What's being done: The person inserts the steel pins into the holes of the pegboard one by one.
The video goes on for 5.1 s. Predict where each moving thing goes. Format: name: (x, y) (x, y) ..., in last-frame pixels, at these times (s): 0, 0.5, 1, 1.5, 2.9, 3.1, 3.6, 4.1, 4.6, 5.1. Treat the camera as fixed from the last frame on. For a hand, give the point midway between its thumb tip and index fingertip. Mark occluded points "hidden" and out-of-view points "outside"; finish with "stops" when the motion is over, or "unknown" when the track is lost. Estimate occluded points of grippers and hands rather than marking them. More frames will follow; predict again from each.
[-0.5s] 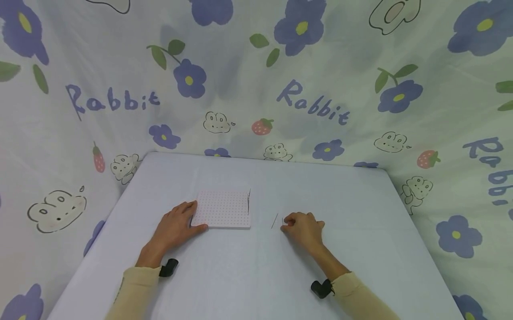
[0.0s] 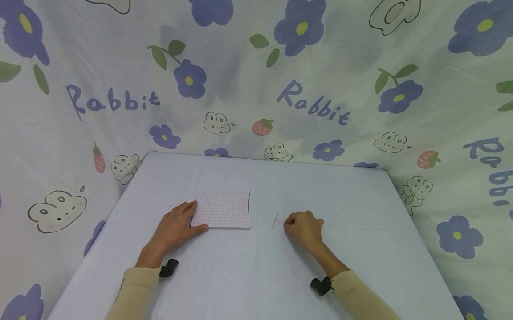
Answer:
thin steel pin: (281, 222) (278, 218) (257, 208) (249, 212) stops
right hand: (278, 227) (274, 223) (248, 211) (241, 215) (261, 196) (266, 202) (266, 219) (267, 221) (267, 224) (269, 227)

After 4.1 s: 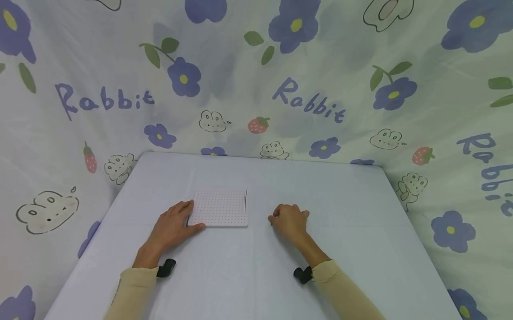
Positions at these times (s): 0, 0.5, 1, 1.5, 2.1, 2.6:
thin steel pin: (270, 222) (269, 221) (268, 220) (268, 218) (256, 205) (245, 213)
right hand: (263, 219) (264, 223) (265, 225) (266, 225) (248, 211) (238, 214)

